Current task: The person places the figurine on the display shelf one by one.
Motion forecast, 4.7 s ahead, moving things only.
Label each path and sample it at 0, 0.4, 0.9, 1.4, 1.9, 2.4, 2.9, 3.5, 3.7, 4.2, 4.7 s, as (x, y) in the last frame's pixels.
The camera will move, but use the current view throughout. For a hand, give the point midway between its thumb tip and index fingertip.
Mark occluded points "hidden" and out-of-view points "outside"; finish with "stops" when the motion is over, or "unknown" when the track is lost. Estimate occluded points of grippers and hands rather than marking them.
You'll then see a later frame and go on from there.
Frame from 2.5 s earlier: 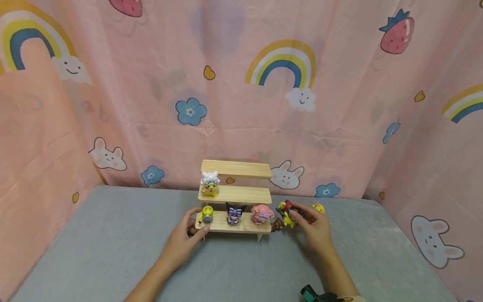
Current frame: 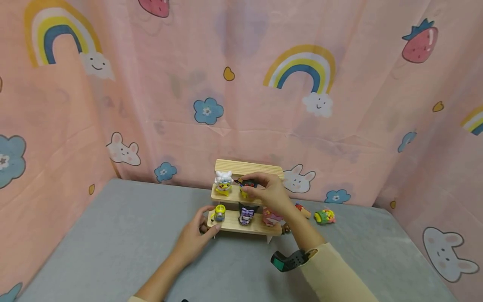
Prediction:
small brown animal figurine: (286, 229) (286, 229) (286, 229) (286, 229) (286, 229) (286, 229) (286, 229) (286, 229) (288, 227) (301, 224) (307, 224)
right hand: (249, 183) (250, 185) (250, 185) (255, 179) (288, 180) (313, 199) (314, 202) (294, 226) (290, 228) (299, 220) (302, 219)

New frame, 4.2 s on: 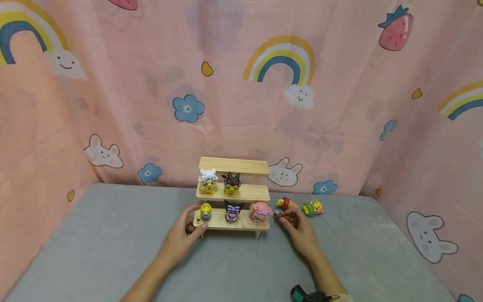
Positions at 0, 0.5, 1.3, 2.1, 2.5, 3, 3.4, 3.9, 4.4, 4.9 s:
small brown animal figurine: (288, 218) (294, 218) hidden (290, 221) (284, 221) (286, 211) (284, 201) (266, 181) (260, 186) (256, 188)
right hand: (288, 214) (291, 213) (284, 219) (293, 211) (292, 210) (293, 202) (291, 193) (275, 175) (268, 180) (263, 182)

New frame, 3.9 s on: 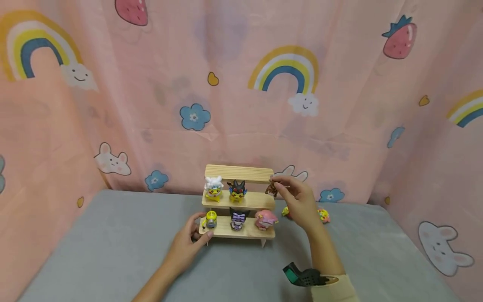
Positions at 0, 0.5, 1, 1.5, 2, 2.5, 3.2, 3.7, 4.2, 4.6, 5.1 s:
small brown animal figurine: (272, 188) (265, 193) (261, 195) stops
right hand: (281, 182) (273, 187) (268, 189) (268, 188) (269, 188) (283, 184) (295, 199) (295, 203) (292, 207) stops

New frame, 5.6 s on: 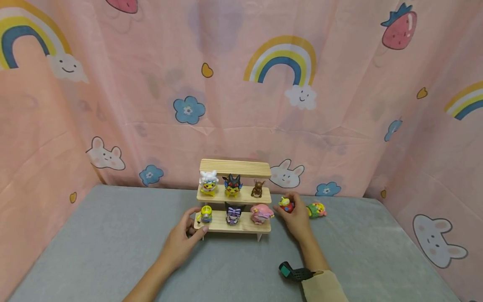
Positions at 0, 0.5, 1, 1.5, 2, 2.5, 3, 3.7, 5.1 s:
green and red alien cone figurine: (287, 205) (286, 202) (281, 202) (281, 204) (285, 205) (292, 196) (280, 170) (234, 145) (223, 157)
right hand: (286, 200) (286, 196) (283, 198) (283, 202) (287, 202) (295, 193) (284, 168) (237, 142) (226, 154)

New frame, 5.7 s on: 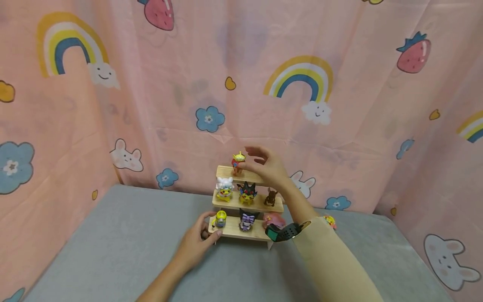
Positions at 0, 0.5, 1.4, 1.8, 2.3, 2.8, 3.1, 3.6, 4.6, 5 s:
yellow and green figurine with pink hood: (330, 221) (330, 221) (330, 221) (330, 221) (327, 222) (326, 222) (325, 222) (320, 221) (317, 221) (322, 218)
right hand: (250, 155) (284, 165) (328, 199) (334, 209) (338, 217) (336, 218) (331, 217) (325, 217) (318, 219) (322, 216)

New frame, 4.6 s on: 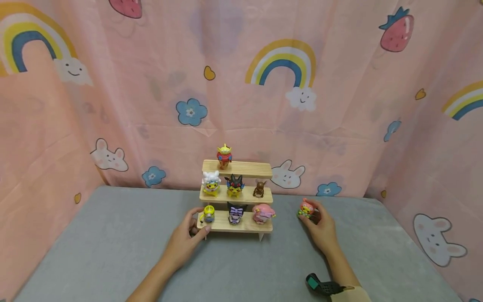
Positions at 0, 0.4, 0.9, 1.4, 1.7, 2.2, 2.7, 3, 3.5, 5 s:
yellow and green figurine with pink hood: (306, 210) (310, 207) (309, 199) (304, 195) (301, 189) (272, 169) (254, 157) (250, 156) (247, 159) (248, 160)
right hand: (309, 207) (312, 204) (312, 195) (308, 192) (304, 187) (276, 169) (257, 155) (253, 156) (250, 158) (282, 197)

